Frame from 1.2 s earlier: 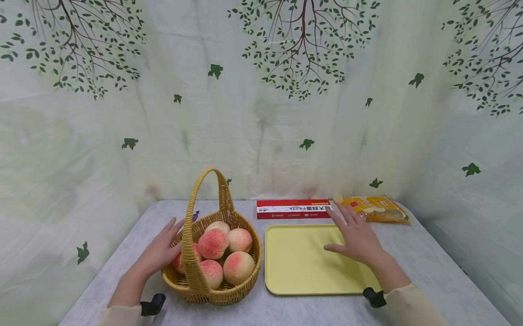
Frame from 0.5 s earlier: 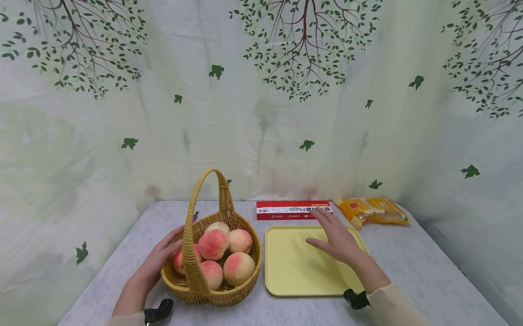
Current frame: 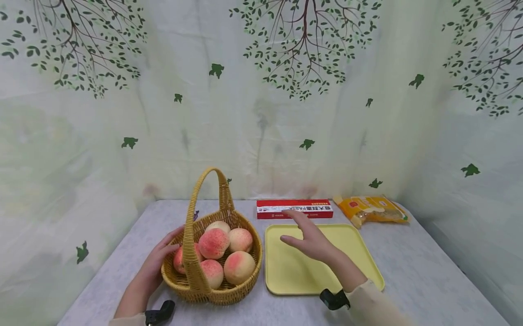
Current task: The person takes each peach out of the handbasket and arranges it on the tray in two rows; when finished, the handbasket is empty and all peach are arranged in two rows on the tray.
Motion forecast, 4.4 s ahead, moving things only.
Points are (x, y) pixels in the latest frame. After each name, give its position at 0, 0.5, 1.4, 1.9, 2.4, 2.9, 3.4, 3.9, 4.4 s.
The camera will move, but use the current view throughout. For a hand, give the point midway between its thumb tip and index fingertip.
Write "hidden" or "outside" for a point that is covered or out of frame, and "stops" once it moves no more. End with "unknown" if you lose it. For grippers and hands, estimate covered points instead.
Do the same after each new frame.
pink peach: (213, 244) (213, 244) (213, 244) (213, 244) (213, 244) (214, 244) (215, 244) (218, 240) (230, 239)
right hand: (273, 225) (246, 228) (217, 228) (207, 233) (199, 243) (201, 243) (202, 242) (205, 240) (218, 238)

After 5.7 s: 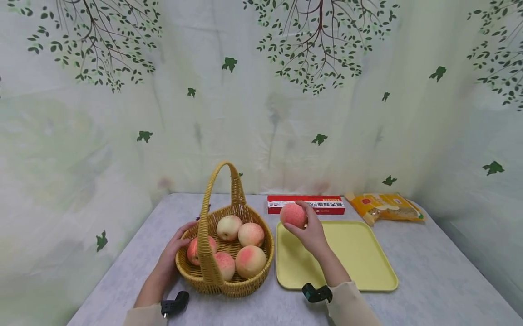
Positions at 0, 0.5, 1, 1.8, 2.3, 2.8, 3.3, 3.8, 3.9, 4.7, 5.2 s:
pink peach: (293, 216) (295, 225) stops
right hand: (282, 213) (285, 221) (284, 224) (288, 224) (288, 224) (287, 219) (281, 210) (255, 227) (251, 230) (238, 253) (236, 260)

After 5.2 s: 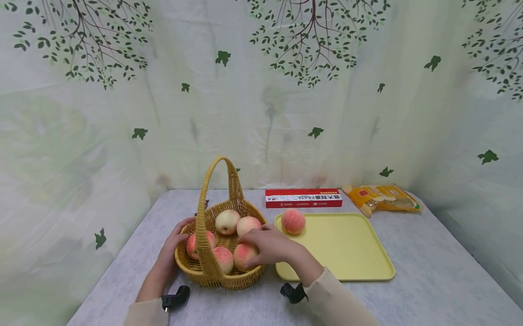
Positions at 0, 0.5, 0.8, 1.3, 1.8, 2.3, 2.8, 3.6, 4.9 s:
yellow peach with a pink blush: (247, 256) (246, 257) (246, 257) (245, 253) (248, 243) (265, 223) (284, 211) (308, 205) (322, 220)
right hand: (234, 255) (232, 257) (231, 256) (231, 253) (235, 239) (257, 214) (277, 202) (300, 196) (312, 211)

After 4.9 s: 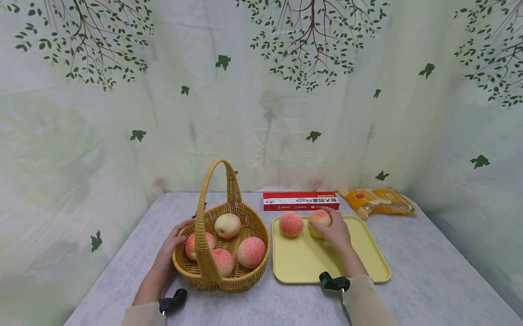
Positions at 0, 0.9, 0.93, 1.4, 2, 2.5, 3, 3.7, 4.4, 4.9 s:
right hand: (310, 214) (308, 216) (308, 216) (311, 209) (305, 203) (294, 201) (274, 209) (251, 227) (240, 241) (238, 245)

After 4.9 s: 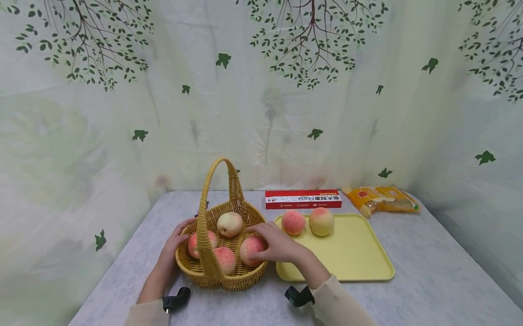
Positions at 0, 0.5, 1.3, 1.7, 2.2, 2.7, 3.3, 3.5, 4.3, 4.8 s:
pink and cream peach: (253, 251) (253, 251) (249, 251) (251, 241) (267, 225) (286, 219) (306, 216) (313, 213) (339, 205) (351, 207)
right hand: (240, 244) (238, 248) (234, 247) (235, 237) (255, 219) (275, 211) (296, 207) (303, 203) (329, 194) (341, 196)

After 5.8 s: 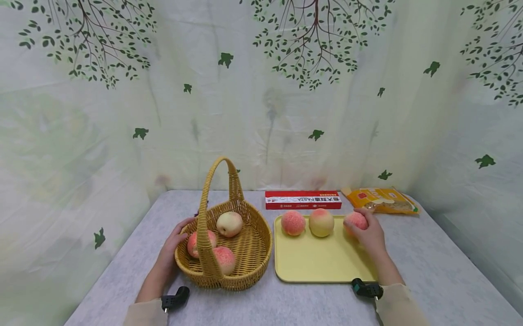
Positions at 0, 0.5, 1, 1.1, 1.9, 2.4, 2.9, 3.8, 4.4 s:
right hand: (343, 214) (341, 215) (342, 217) (343, 217) (347, 211) (342, 204) (321, 201) (285, 209) (252, 220)

